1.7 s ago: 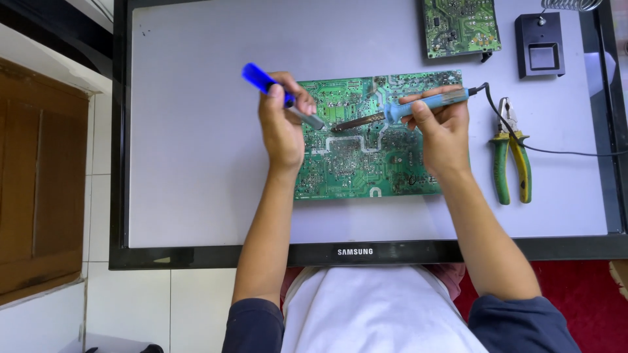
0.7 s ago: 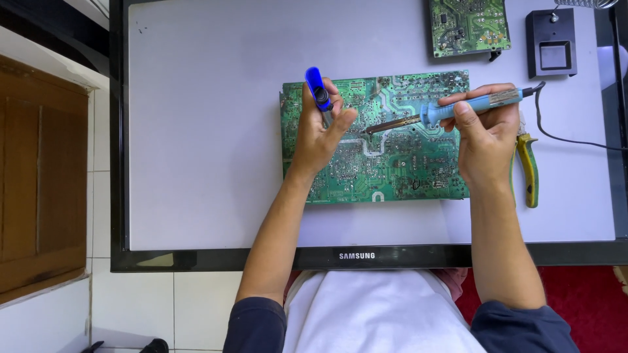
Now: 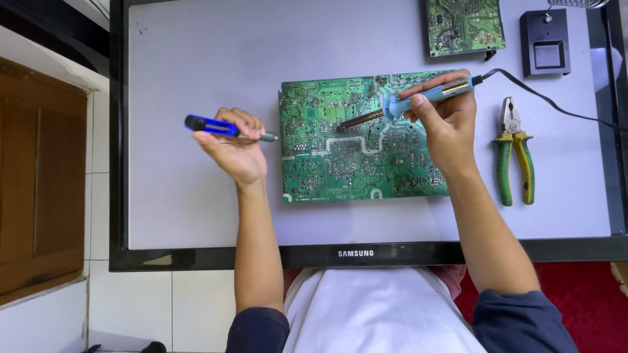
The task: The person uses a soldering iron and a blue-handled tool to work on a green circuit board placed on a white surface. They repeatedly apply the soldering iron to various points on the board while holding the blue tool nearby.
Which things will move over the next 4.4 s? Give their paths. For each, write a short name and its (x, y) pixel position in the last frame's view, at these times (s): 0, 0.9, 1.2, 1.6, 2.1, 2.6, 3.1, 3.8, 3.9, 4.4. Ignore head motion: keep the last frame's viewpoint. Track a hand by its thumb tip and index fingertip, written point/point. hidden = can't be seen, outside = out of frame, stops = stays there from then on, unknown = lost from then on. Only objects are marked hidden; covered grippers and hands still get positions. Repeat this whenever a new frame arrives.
light blue soldering iron: (404, 105) (378, 104) (371, 105) (399, 109) (402, 107) (380, 77) (393, 80) (378, 77) (369, 80) (369, 92)
blue desoldering pump: (232, 129) (255, 118) (256, 123) (252, 123) (250, 125) stops
left hand: (190, 136)/(242, 132) (258, 115)/(270, 124) (258, 118)/(272, 128) (254, 121)/(266, 129) (252, 118)/(267, 131) (253, 121)/(267, 130) (252, 123)/(267, 131) (259, 122)/(265, 134) (260, 121)/(266, 133) (222, 132)/(263, 140)
right hand: (413, 93)/(429, 87) (376, 104)/(382, 93) (364, 113)/(364, 105) (404, 98)/(423, 92) (415, 89)/(425, 92) (378, 52)/(396, 48) (398, 54)/(417, 58) (376, 60)/(395, 48) (364, 72)/(376, 60) (368, 89)/(373, 78)

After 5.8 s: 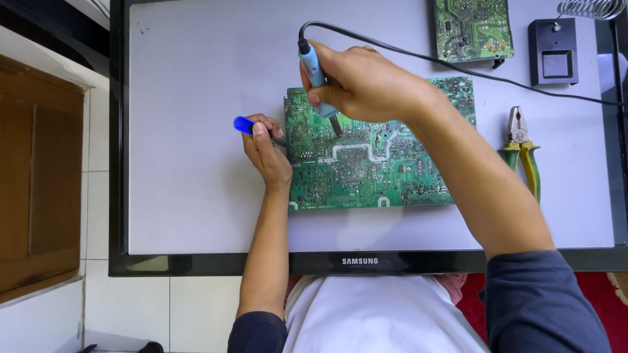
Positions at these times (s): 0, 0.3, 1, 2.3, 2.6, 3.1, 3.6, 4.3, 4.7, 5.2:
light blue soldering iron: (321, 93) (310, 82) (404, 83) (398, 83) (398, 84) (397, 89) (402, 107) (397, 99) (372, 92) (418, 129)
right hand: (312, 96)/(312, 83) (304, 101)/(317, 79) (417, 56)/(422, 57) (403, 67)/(411, 57) (403, 72)/(412, 60) (401, 76)/(413, 65) (404, 96)/(417, 89) (396, 85)/(412, 81) (361, 92)/(373, 86) (422, 127)/(435, 122)

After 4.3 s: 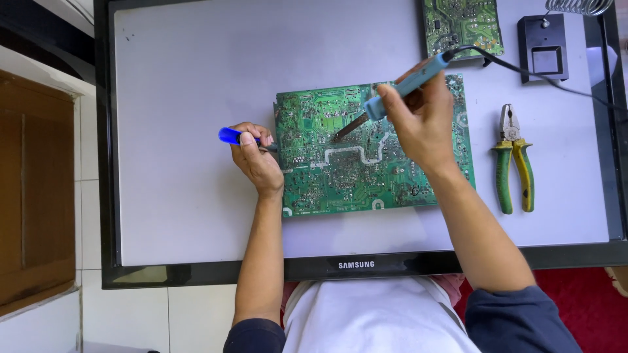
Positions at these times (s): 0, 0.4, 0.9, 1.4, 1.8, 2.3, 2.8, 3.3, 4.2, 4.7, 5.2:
light blue soldering iron: (386, 102) (360, 96) (409, 131) (407, 147) (406, 158) (402, 162) (391, 143) (362, 134) (412, 141) (428, 147) (427, 145)
blue desoldering pump: (246, 140) (247, 142) (249, 141) (248, 142) (248, 144) (247, 142) (246, 144) (239, 145) (298, 118) (280, 148) (291, 148)
left hand: (241, 134)/(257, 137) (244, 137)/(256, 139) (243, 134)/(259, 137) (243, 136)/(259, 139) (243, 138)/(259, 140) (242, 135)/(258, 138) (241, 137)/(256, 140) (229, 137)/(247, 139) (290, 107)/(309, 113) (237, 151)/(291, 161) (285, 143)/(305, 151)
right hand: (384, 87)/(401, 83) (348, 96)/(361, 90) (412, 129)/(425, 123) (418, 143)/(419, 146) (411, 147)/(418, 158) (411, 149)/(422, 165) (400, 129)/(412, 146) (349, 126)/(363, 133) (422, 123)/(429, 141) (439, 130)/(446, 150) (442, 128)/(450, 143)

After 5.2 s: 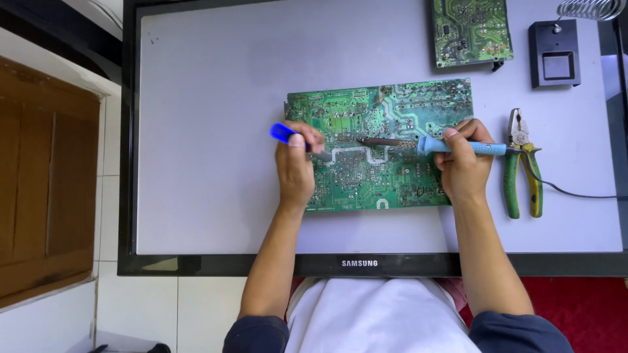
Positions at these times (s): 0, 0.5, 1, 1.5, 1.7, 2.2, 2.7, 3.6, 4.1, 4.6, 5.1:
light blue soldering iron: (434, 145) (432, 146) (445, 143) (413, 141) (418, 144) (416, 141) (413, 133) (390, 136) (415, 130) (410, 133) (411, 137)
blue desoldering pump: (299, 142) (313, 120) (316, 107) (290, 154) (292, 153) (305, 146) (294, 153) (286, 160) stops
left hand: (293, 137)/(313, 146) (305, 111)/(323, 120) (334, 104)/(335, 101) (251, 162)/(305, 167) (263, 148)/(303, 167) (308, 143)/(321, 158) (291, 148)/(310, 156) (280, 157)/(304, 161) (280, 160)/(303, 163) stops
right hand: (449, 128)/(457, 143) (447, 130)/(455, 144) (462, 126)/(470, 141) (423, 122)/(427, 140) (429, 128)/(438, 146) (429, 123)/(438, 142) (425, 111)/(430, 135) (387, 115)/(399, 135) (430, 102)/(436, 127) (424, 106)/(430, 129) (427, 112)/(433, 138)

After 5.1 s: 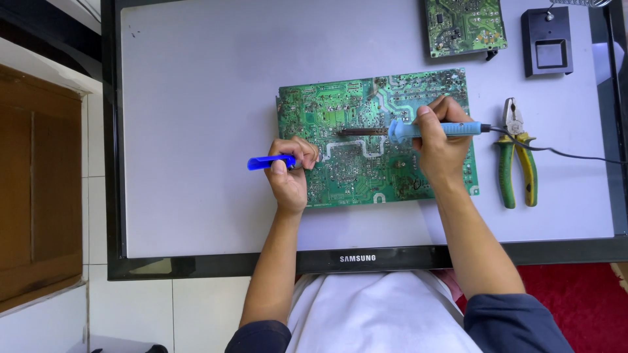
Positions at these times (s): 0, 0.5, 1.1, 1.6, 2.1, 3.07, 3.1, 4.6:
light blue soldering iron: (406, 130) (412, 120) (389, 77) (395, 69) (408, 74) (405, 144) (408, 146) (409, 165)
right hand: (423, 104)/(429, 130) (426, 90)/(433, 116) (389, 45)/(399, 61) (395, 34)/(412, 46) (409, 38)/(427, 52) (410, 121)/(423, 151) (415, 123)/(425, 153) (413, 162)/(420, 164)

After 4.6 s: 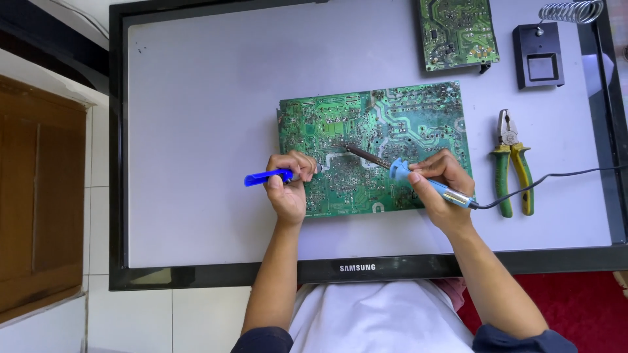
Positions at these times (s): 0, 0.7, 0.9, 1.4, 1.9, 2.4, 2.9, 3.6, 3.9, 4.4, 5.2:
light blue soldering iron: (407, 176) (399, 160) (397, 157) (392, 144) (402, 117) (366, 71) (317, 77) (335, 73) (376, 86) (404, 101) (338, 85)
right hand: (411, 173)/(418, 175) (392, 160)/(405, 165) (389, 156)/(403, 160) (384, 133)/(400, 141) (404, 93)/(412, 110) (355, 44)/(375, 29) (293, 63)/(305, 39) (315, 55)/(328, 40) (374, 64)/(386, 51) (415, 80)/(426, 80) (320, 66)/(341, 48)

